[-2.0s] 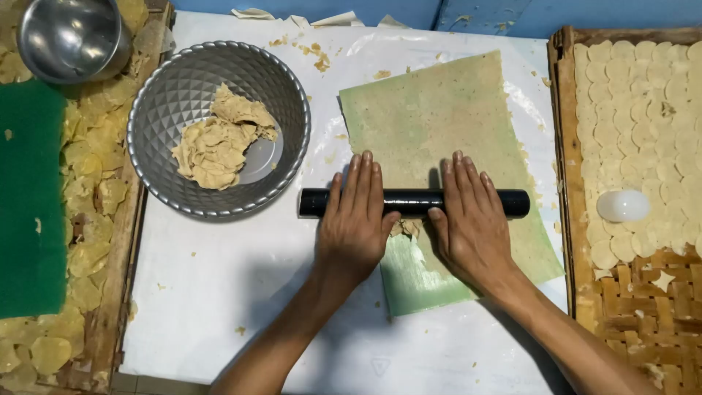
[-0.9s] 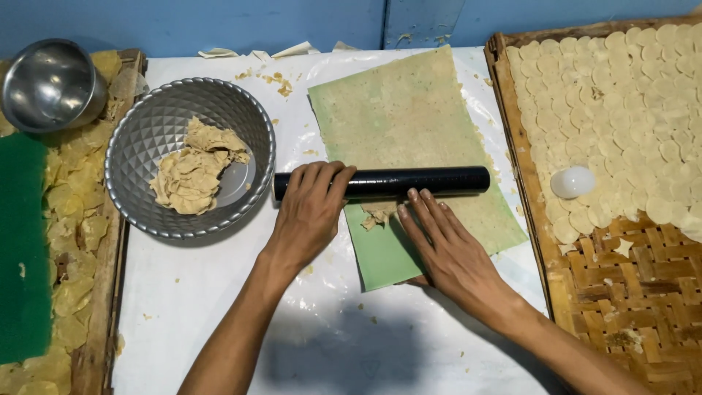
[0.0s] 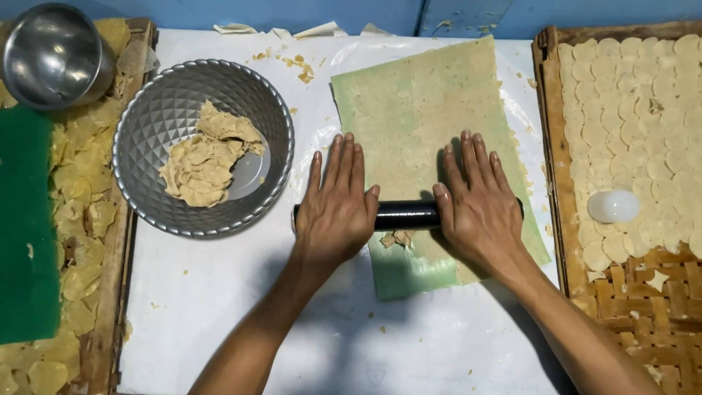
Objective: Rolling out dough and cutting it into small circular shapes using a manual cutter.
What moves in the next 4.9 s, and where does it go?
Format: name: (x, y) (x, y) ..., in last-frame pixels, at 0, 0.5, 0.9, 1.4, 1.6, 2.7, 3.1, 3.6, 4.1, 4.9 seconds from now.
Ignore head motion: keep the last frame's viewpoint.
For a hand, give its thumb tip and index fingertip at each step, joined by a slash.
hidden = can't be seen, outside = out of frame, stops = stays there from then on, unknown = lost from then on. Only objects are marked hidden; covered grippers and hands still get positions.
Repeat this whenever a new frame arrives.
black rolling pin: (407, 215) (413, 253) (418, 266) (421, 222) (416, 218) (435, 302) (440, 312) (447, 324) (470, 286) (396, 236)
small scrap of dough: (396, 238) (396, 238) (396, 238) (396, 238) (396, 238) (396, 238) (396, 238) hidden hidden (436, 307)
left hand: (379, 186)/(360, 149) (379, 269)/(367, 231) (348, 273)/(371, 262) (378, 239)/(380, 210) (388, 178)/(365, 152) (360, 343)/(394, 299) (358, 328)/(391, 310) (388, 339)/(378, 311) (410, 365)/(396, 328) (362, 332)/(354, 311)
right hand: (434, 185)/(447, 148) (450, 270)/(459, 227) (466, 281)/(461, 250) (437, 198)/(451, 174) (421, 170)/(438, 132) (507, 323)/(469, 290) (510, 342)/(474, 308) (479, 358)/(478, 333) (437, 347)/(448, 318) (448, 280)/(457, 264)

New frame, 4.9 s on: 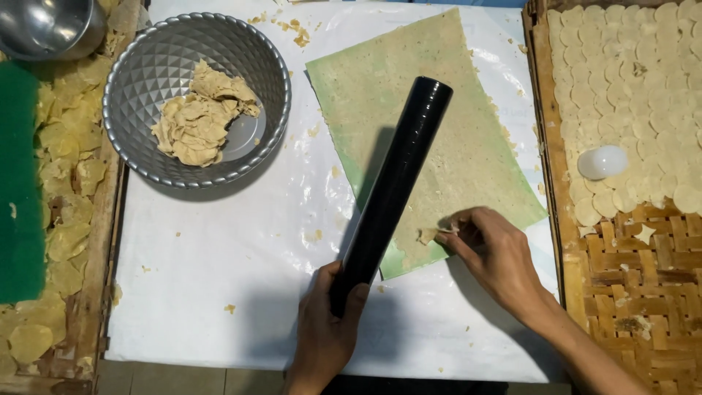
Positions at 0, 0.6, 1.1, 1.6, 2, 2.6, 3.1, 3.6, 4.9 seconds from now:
black rolling pin: (392, 195) (386, 180) (404, 184) (396, 180) (405, 209) (408, 245) (412, 287) (411, 289) (402, 211)
light green sheet covered with dough: (423, 143) (418, 150) (409, 126) (403, 128) stops
small scrap of dough: (434, 235) (386, 207) (386, 207) (386, 207) (386, 207) (386, 207) (386, 207) (371, 284) hidden
left hand: (360, 286)/(351, 270) (352, 272)/(339, 253) (354, 214)/(352, 181) (367, 148)/(351, 119) (378, 208)/(358, 162) (365, 284)/(367, 242) (354, 294)/(337, 272) (349, 293)/(339, 273) (374, 177)/(357, 144)
right hand: (441, 238)/(450, 223) (497, 259)/(477, 247) (415, 252)/(415, 236) (421, 134)/(436, 106) (439, 204)/(450, 162) (484, 282)/(461, 244) (429, 296)/(435, 261) (393, 279)/(378, 267) (426, 192)/(438, 155)

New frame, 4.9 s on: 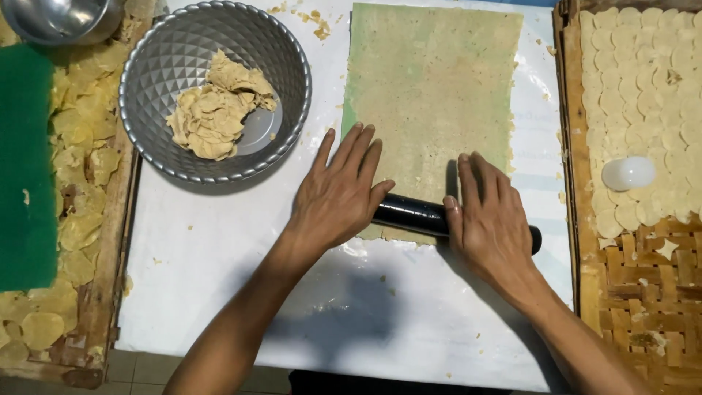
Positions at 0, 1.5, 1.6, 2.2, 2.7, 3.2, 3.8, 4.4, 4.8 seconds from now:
black rolling pin: (422, 217) (414, 298) (415, 297) (425, 288) (393, 211) (381, 194) (369, 167) (359, 150) (360, 202)
light green sheet covered with dough: (430, 123) (430, 123) (430, 123) (430, 123) (430, 123) (430, 123) (430, 123) (430, 123) (442, 161)
small scrap of dough: hidden (387, 269) (389, 229) hidden hidden hidden hidden hidden hidden
left hand: (396, 181)/(379, 145) (360, 299)/(357, 293) (362, 298)/(360, 289) (392, 296)/(391, 270) (378, 232)/(346, 191) (373, 223)/(329, 175) (356, 206)/(323, 163) (331, 201)/(301, 160) (336, 274)/(308, 239)
right hand: (448, 197)/(463, 159) (404, 260)/(399, 251) (405, 222)/(399, 212) (418, 198)/(406, 171) (401, 209)/(390, 169) (378, 189)/(377, 143) (342, 123)/(339, 74) (324, 30)/(323, 17) (333, 56)/(368, 75)

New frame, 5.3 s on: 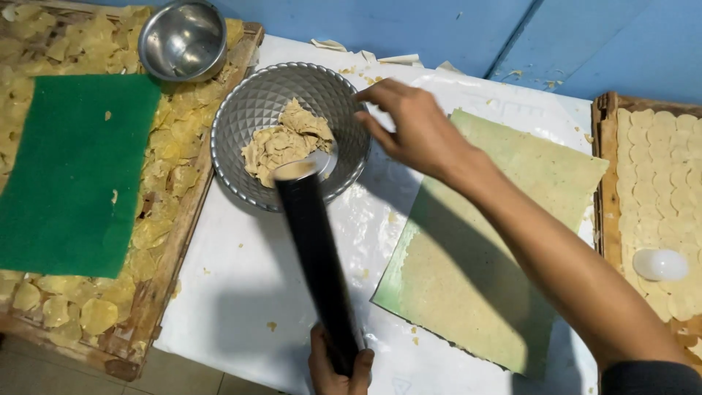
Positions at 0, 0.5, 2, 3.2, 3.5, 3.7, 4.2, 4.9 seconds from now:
black rolling pin: (320, 269) (302, 279) (362, 284) (354, 286) (360, 286) (359, 285) (457, 202) (464, 214)
left hand: (368, 354)/(331, 325) (367, 341)/(313, 318) (420, 346)/(396, 317) (417, 346)/(394, 323) (421, 348)/(399, 328) (419, 347)/(397, 330) (419, 283)/(388, 239) (427, 222)/(431, 198)
right hand: (357, 114)/(354, 106) (337, 129)/(339, 136) (360, 131)/(350, 132) (449, 248)/(437, 215) (461, 251)/(436, 225) (450, 240)/(442, 215) (449, 240)/(449, 230) (466, 208)/(475, 179)

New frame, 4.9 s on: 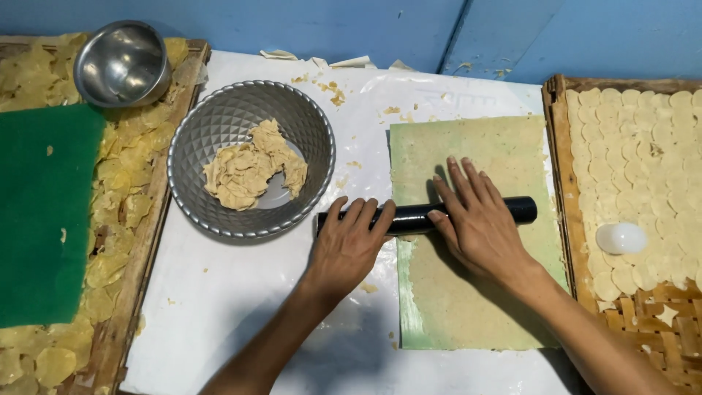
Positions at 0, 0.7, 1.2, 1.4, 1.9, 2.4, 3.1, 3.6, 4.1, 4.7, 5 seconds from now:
black rolling pin: (427, 218) (424, 195) (423, 209) (427, 208) (427, 249) (433, 284) (428, 208) (425, 209) (431, 175) (436, 192) (438, 149)
left hand: (391, 230)/(392, 206) (396, 173)/(380, 143) (408, 198)/(386, 161) (403, 166)/(377, 134) (406, 262)/(383, 215) (385, 288)/(387, 263) (395, 176)/(369, 140) (398, 183)/(370, 138) (390, 126)/(369, 95) (392, 207)/(389, 172) (408, 144)/(387, 137)
right hand: (428, 212)/(435, 181) (429, 157)/(438, 129) (439, 173)/(453, 143) (445, 156)/(464, 129) (441, 261)/(459, 214) (459, 303)/(466, 269) (427, 172)/(430, 140) (422, 186)/(428, 149) (435, 131)/(451, 95) (442, 182)/(455, 144) (438, 118)/(461, 91)

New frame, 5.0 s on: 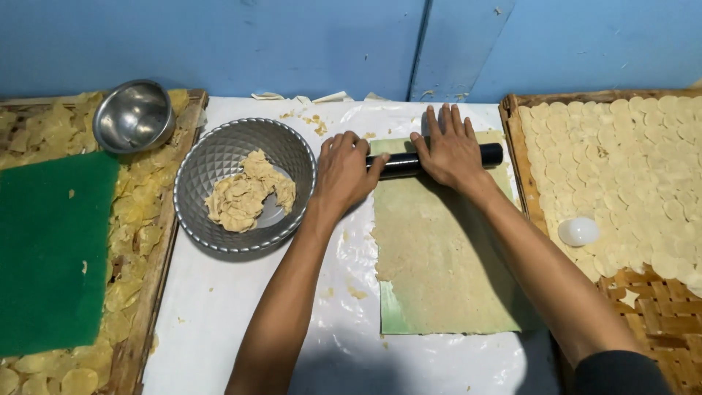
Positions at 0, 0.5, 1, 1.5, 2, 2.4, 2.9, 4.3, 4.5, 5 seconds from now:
black rolling pin: (412, 163) (426, 208) (425, 219) (432, 262) (436, 245) (432, 225) (433, 253) (430, 247) (438, 268) (439, 277)
light green sheet covered with dough: (448, 233) (448, 233) (448, 233) (448, 233) (452, 213) (441, 191) stops
left hand: (385, 161)/(366, 156) (389, 218)/(368, 185) (393, 178)/(367, 150) (401, 280)/(374, 236) (350, 244)/(384, 218) (401, 206)/(383, 175) (399, 255)/(369, 216) (397, 253)/(364, 212) (403, 305)/(373, 257) (389, 288)/(384, 273)
right hand: (409, 136)/(429, 112) (426, 226)/(441, 187) (422, 183)/(437, 155) (435, 289)/(447, 243) (438, 327)/(463, 250) (434, 198)/(466, 147) (436, 252)/(446, 211) (427, 242)/(433, 203) (443, 296)/(450, 250) (439, 319)/(449, 265)

